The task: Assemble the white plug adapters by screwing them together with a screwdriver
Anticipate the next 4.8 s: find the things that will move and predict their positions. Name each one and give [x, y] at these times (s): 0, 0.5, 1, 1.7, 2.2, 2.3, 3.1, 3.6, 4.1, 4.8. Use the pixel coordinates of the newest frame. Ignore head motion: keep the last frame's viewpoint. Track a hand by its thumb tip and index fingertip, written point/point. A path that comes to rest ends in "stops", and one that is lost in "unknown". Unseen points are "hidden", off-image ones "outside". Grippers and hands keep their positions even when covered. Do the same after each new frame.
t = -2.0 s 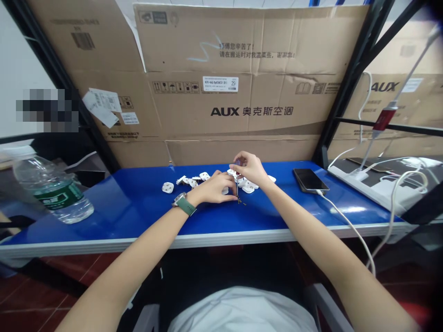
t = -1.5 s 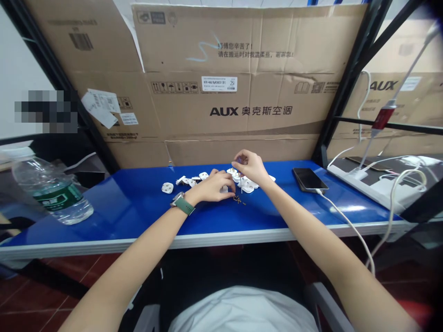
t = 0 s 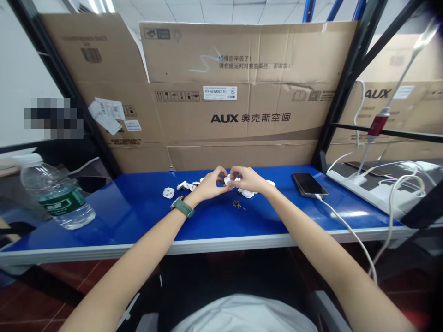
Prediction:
small screwdriver: hidden hidden hidden hidden [229, 172] [228, 175] [226, 180] stops
white plug adapter base: [228, 181] [223, 184] [216, 182] hidden hidden hidden hidden hidden hidden hidden
white plug adapter cover: [235, 179] [247, 173] hidden hidden hidden hidden hidden hidden hidden hidden
white plug adapter base: hidden [231, 177] [231, 177] [225, 192] [225, 194] stops
left hand: [232, 189]/[226, 178] [227, 189]/[225, 185] [221, 182]/[219, 179] [227, 198]/[227, 183] [228, 197]/[228, 191] [228, 199]/[228, 193] [225, 202]/[227, 196] stops
right hand: [230, 181]/[232, 179] [244, 176]/[246, 171] [240, 176]/[244, 175] [226, 192]/[226, 186] [230, 166]/[231, 163] [228, 168]/[230, 166] [224, 173]/[227, 172] [225, 175]/[224, 173] [222, 175]/[215, 171] [226, 172]/[219, 166]

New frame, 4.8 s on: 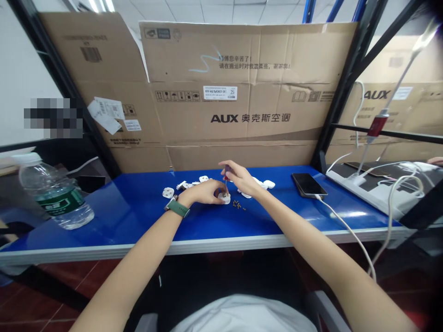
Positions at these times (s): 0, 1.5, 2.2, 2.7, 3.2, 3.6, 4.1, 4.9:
small screwdriver: [226, 181] [227, 181] [228, 180] [228, 181] [233, 178] [232, 177] [240, 174] hidden
white plug adapter base: [224, 197] [224, 197] [224, 197] [224, 197] [223, 196] [222, 197] [224, 191] [227, 180]
left hand: [225, 203]/[227, 197] [225, 203]/[228, 196] [225, 203]/[227, 197] [225, 203]/[227, 197] [222, 201]/[226, 194] [233, 195]/[232, 189] [236, 201]/[237, 198] [230, 186]/[226, 176]
right hand: [226, 172]/[218, 166] [226, 171]/[221, 164] [227, 172]/[221, 163] [227, 176]/[222, 163] [235, 168]/[232, 156] [235, 169]/[231, 158] [242, 165]/[240, 154] [232, 185]/[228, 177]

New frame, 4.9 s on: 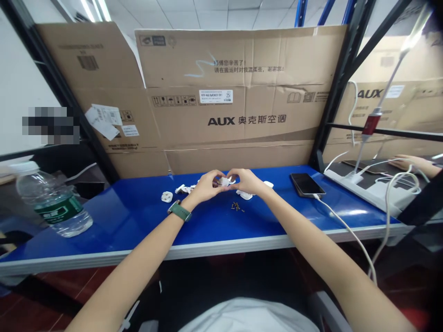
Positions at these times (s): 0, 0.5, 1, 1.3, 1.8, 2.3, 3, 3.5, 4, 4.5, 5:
small screwdriver: hidden hidden hidden [262, 178] [251, 172] [234, 177] [225, 186] stops
white plug adapter base: [225, 183] [224, 177] [218, 189] [213, 188] [211, 187] hidden hidden hidden hidden hidden hidden
white plug adapter base: [230, 180] [230, 180] [230, 180] [230, 180] [227, 186] [222, 198] stops
left hand: [229, 188]/[225, 179] [228, 183]/[223, 177] [224, 196]/[221, 190] [219, 193]/[215, 188] [213, 192]/[212, 192] [216, 200]/[226, 191] [226, 203]/[226, 198] stops
right hand: [231, 187]/[227, 179] [228, 183]/[225, 173] [235, 186]/[235, 180] [235, 185]/[237, 178] [228, 185]/[227, 185] [231, 163]/[234, 171] [223, 167]/[230, 174] [219, 173]/[216, 171] [220, 172]/[222, 172] [220, 172]/[213, 171] [220, 173]/[215, 165]

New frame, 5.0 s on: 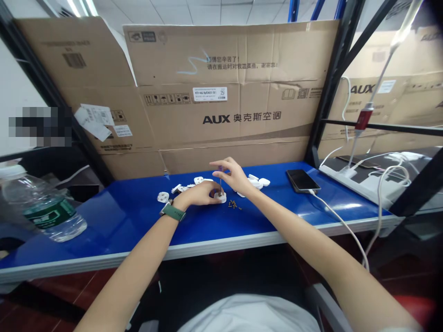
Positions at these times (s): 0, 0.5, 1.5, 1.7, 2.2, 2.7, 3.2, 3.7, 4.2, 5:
small screwdriver: [221, 182] [219, 183] [227, 177] [228, 176] [236, 171] hidden hidden hidden hidden hidden
white plug adapter base: [220, 197] [220, 197] [217, 196] [216, 196] [216, 196] [215, 195] [215, 173] [215, 178] [215, 187] [211, 184]
white plug adapter cover: hidden hidden hidden hidden hidden hidden [217, 171] [226, 170] [237, 179] hidden
left hand: [223, 201]/[223, 196] [222, 202]/[222, 196] [220, 200]/[220, 193] [225, 195]/[225, 188] [232, 200]/[231, 198] [217, 199]/[222, 193] [220, 175]/[216, 169] [222, 184]/[217, 176] [220, 193]/[218, 185] [223, 187]/[214, 185]
right hand: [216, 171]/[211, 164] [215, 174]/[207, 162] [226, 164]/[220, 158] [226, 164]/[221, 158] [236, 157]/[232, 152] [234, 172]/[226, 170] [220, 180]/[219, 171] [226, 176]/[224, 167] [239, 182]/[234, 177] [232, 176]/[228, 176]

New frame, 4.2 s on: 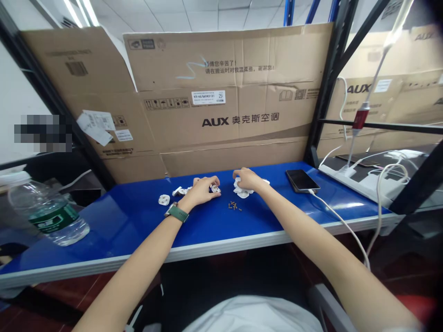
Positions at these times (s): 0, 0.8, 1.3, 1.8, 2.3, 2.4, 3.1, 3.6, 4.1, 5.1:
small screwdriver: hidden hidden [251, 174] [246, 187] [242, 200] [244, 200] hidden hidden hidden hidden
left hand: [220, 194]/[218, 187] [223, 188]/[215, 187] [221, 193]/[217, 188] [213, 190]/[212, 188] [225, 195]/[226, 196] [225, 196]/[227, 197] [228, 194]/[233, 190] stops
right hand: [239, 183]/[234, 179] [231, 177]/[228, 177] [232, 179]/[222, 177] [229, 181]/[221, 178] [229, 193]/[227, 191] [231, 194]/[229, 191] [218, 183]/[212, 178] [215, 190]/[211, 190] stops

